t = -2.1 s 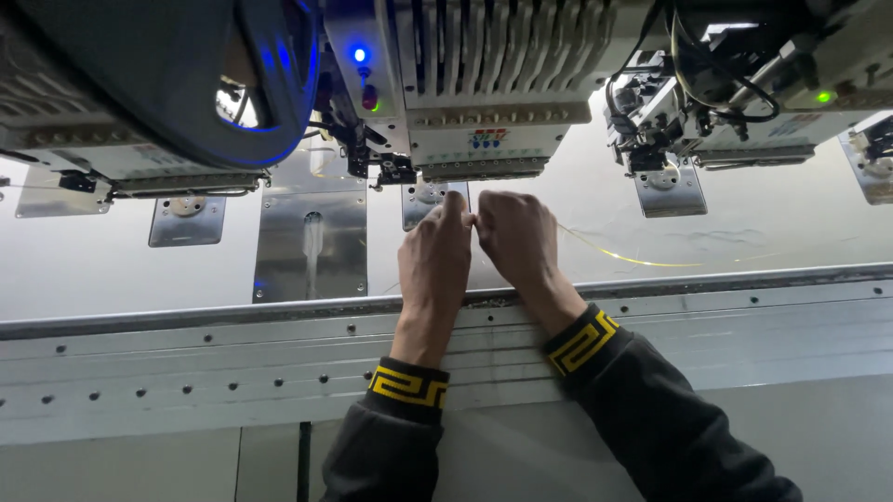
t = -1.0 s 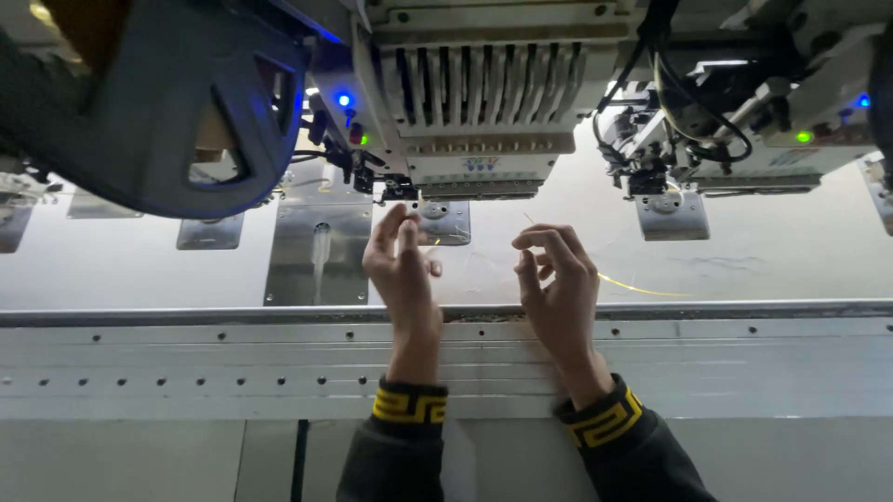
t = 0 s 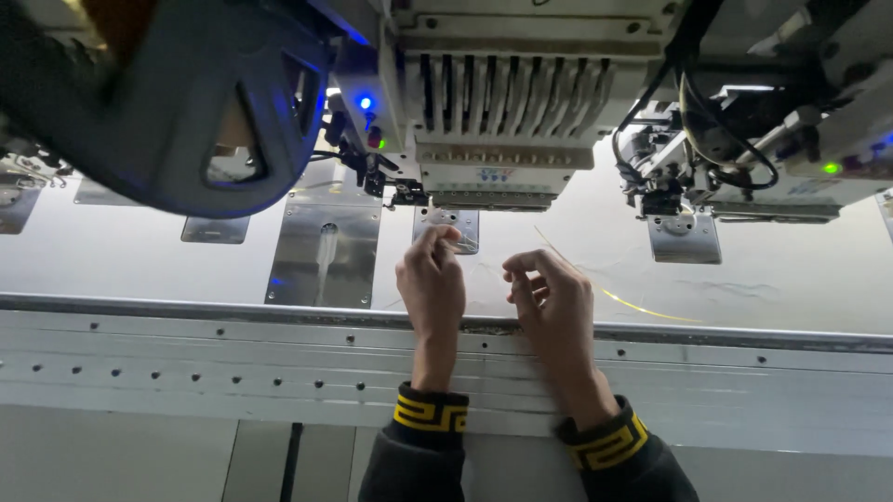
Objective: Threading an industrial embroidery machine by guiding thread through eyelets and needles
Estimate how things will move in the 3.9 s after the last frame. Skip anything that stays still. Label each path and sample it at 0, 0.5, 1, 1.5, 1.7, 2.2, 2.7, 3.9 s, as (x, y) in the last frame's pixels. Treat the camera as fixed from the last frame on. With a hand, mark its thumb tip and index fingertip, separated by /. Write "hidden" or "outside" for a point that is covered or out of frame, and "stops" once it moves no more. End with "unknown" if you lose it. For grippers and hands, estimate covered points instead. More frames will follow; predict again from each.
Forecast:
left hand: (442, 243)/(462, 236) (471, 277)/(485, 284) (464, 289)/(474, 296) (463, 291)/(465, 294) (457, 290)/(459, 298) (454, 285)/(457, 302) (499, 309)/(472, 260) (472, 275)/(494, 253)
right hand: (515, 273)/(503, 268) (475, 244)/(459, 237) (461, 223)/(440, 212) (464, 223)/(445, 215) (462, 224)/(440, 218) (451, 223)/(434, 209) (504, 315)/(494, 300) (525, 287)/(520, 279)

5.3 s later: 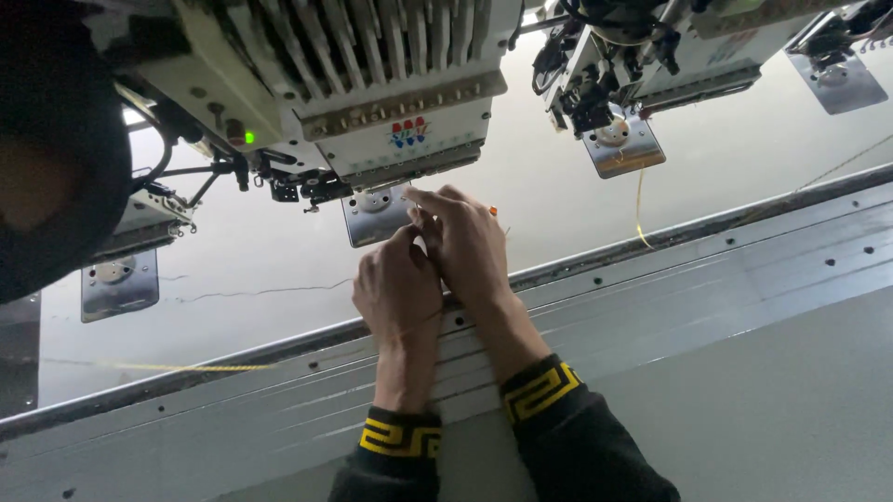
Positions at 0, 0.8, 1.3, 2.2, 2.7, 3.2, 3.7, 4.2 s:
gold sequin strip: (237, 368) (351, 334) (381, 327) (355, 337) (390, 318) (361, 324) (346, 332) (321, 339)
left hand: (415, 252)/(422, 233) (415, 254)/(430, 243) (413, 260)/(436, 237) (410, 243)/(421, 226) (409, 247)/(425, 228) (439, 248)/(451, 255) (444, 210)/(457, 204) (477, 245)/(494, 245)
right hand: (412, 213)/(404, 192) (449, 169)/(440, 178) (461, 156)/(450, 169) (470, 181)/(469, 180) (485, 183)/(475, 190) (470, 196)/(460, 209) (456, 269)/(457, 276) (469, 185)/(461, 184)

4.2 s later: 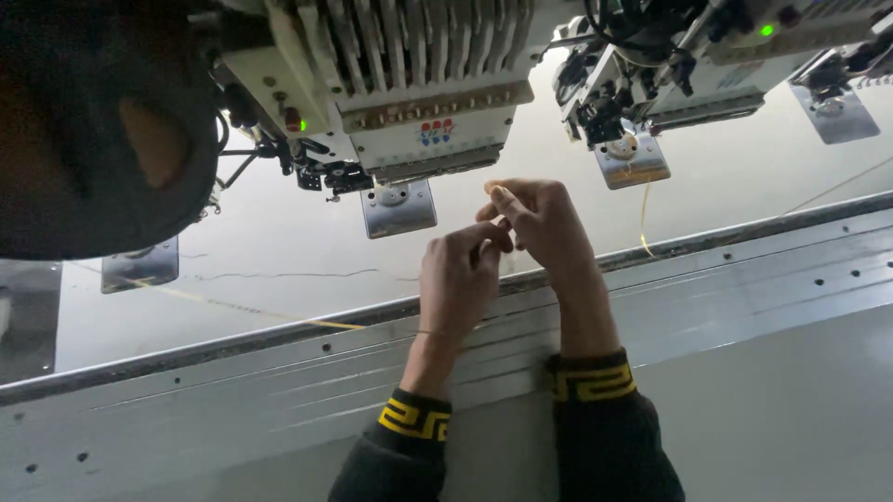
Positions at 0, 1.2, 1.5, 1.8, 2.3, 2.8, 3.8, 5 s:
gold sequin strip: (342, 325) (328, 369) (364, 351) (372, 342) (341, 330) (340, 323) (402, 354) (328, 363)
thin pale thread bunch: hidden hidden hidden hidden (419, 213) (429, 224) (449, 246) (458, 268)
left hand: (495, 245)/(512, 246) (506, 278)/(500, 274) (506, 282)/(500, 279) (506, 299)/(500, 288) (431, 243)/(445, 247) (424, 235)/(440, 217) (420, 187)/(418, 189) (440, 217)/(440, 215)
right hand: (493, 187)/(483, 186) (491, 186)/(477, 180) (471, 196)/(463, 191) (460, 214)/(462, 187) (444, 238)/(436, 255) (450, 270)/(440, 281) (463, 231)/(453, 229) (443, 180)/(434, 178)

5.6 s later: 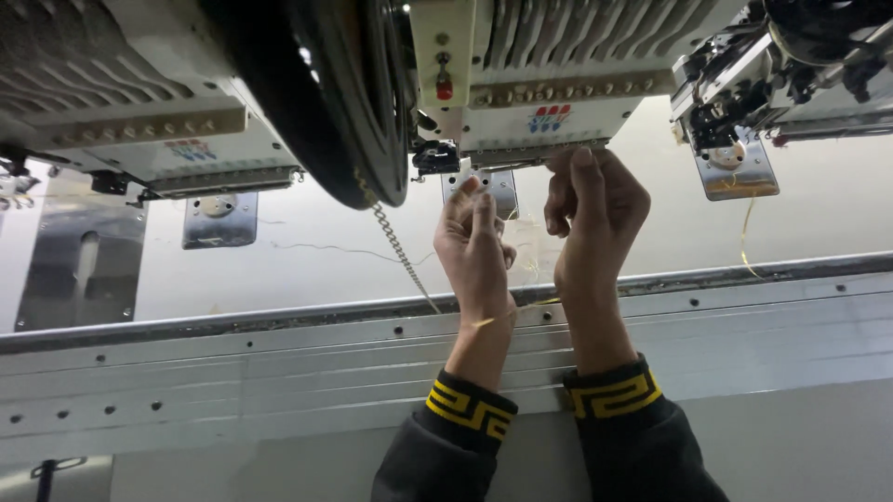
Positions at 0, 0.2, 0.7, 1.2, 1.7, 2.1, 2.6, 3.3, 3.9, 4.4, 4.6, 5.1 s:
gold sequin strip: (440, 311) (441, 286) (444, 300) (449, 297) (446, 288) (448, 290) (453, 306) (449, 272) (480, 321) (491, 333) (465, 287) (460, 299)
thin pale thread bunch: (527, 244) (523, 249) (522, 248) (522, 252) (529, 266) (535, 270) (534, 282) (526, 264) (567, 268) (553, 271) (541, 267) (528, 268)
left hand: (485, 193)/(478, 179) (473, 181)/(464, 179) (474, 176)/(479, 177) (487, 204)/(487, 211) (517, 241)/(515, 241) (526, 249)/(520, 246) (529, 231)/(533, 229) (447, 253)/(436, 214) (488, 275)/(499, 213) (527, 290)/(540, 226) (493, 270)/(500, 221) (478, 282)/(493, 226)
right hand: (580, 149)/(549, 170) (562, 159)/(540, 193) (555, 163)/(538, 200) (531, 166)/(521, 201) (520, 188)/(508, 186) (506, 204)/(494, 193) (515, 174)/(505, 165) (553, 176)/(525, 189) (616, 203)/(592, 205) (575, 239)/(548, 212) (577, 243)/(556, 214) (521, 283)/(510, 247)

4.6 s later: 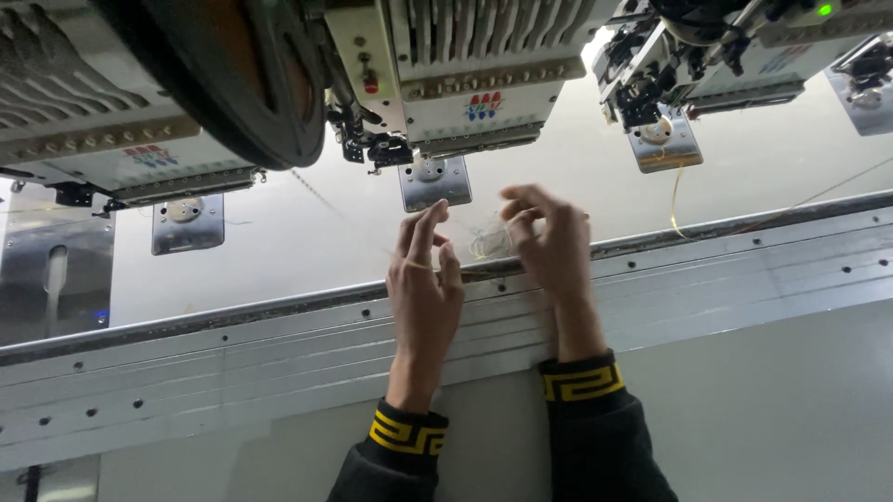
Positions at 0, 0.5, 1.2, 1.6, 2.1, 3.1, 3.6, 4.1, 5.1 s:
gold sequin strip: (419, 266) (414, 278) (404, 276) (417, 280) (431, 205) (375, 296) (343, 278) (344, 271) (342, 270)
thin pale thread bunch: (488, 243) (469, 245) (505, 230) (516, 227) (537, 219) (515, 221) (523, 218) (559, 218) (559, 218)
left hand: (444, 249)/(445, 202) (430, 261)/(439, 208) (427, 267)/(434, 208) (431, 275)/(436, 221) (454, 309)/(467, 252) (443, 246)/(453, 241) (361, 232)/(371, 219) (378, 229)/(390, 221) (355, 227)/(365, 217)
right hand: (521, 219)/(500, 194) (471, 259)/(459, 227) (527, 207)/(526, 210) (562, 219)/(545, 191) (558, 214)/(555, 209) (471, 249)/(466, 244) (524, 202)/(522, 201) (463, 216)/(450, 195) (454, 212)/(453, 205)

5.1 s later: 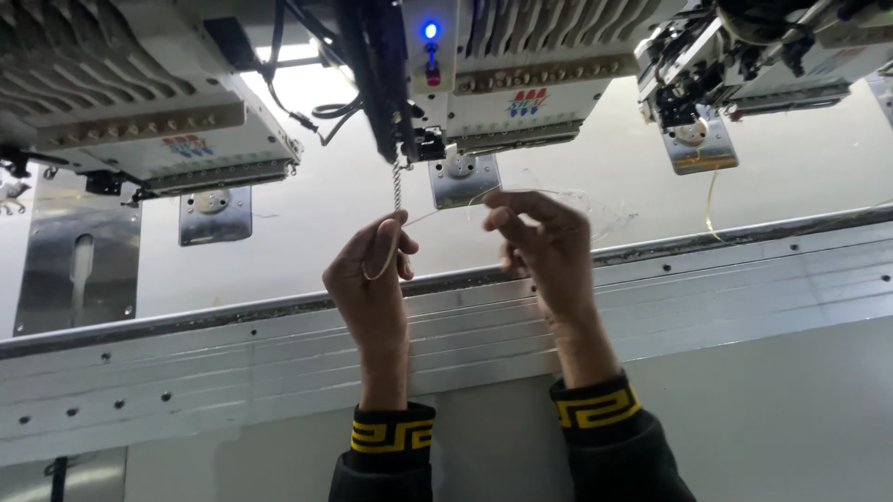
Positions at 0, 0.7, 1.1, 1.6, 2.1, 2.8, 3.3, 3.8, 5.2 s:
gold sequin strip: (380, 265) (392, 250) (379, 243) (347, 250) (325, 275) (320, 304) (433, 245) (493, 224) (461, 221)
left hand: (394, 222)/(403, 212) (409, 223)/(419, 221) (389, 218)/(399, 213) (448, 225)/(450, 216) (438, 223)/(441, 233) (440, 210)/(441, 209) (385, 166)/(389, 171) (378, 159)/(387, 169) (343, 156)/(353, 163)
right hand: (495, 209)/(492, 202) (472, 207)/(466, 209) (493, 197)/(486, 204) (470, 206)/(459, 219) (480, 200)/(476, 208) (461, 194)/(454, 209) (405, 160)/(406, 172) (414, 148)/(413, 169) (387, 191)/(384, 165)

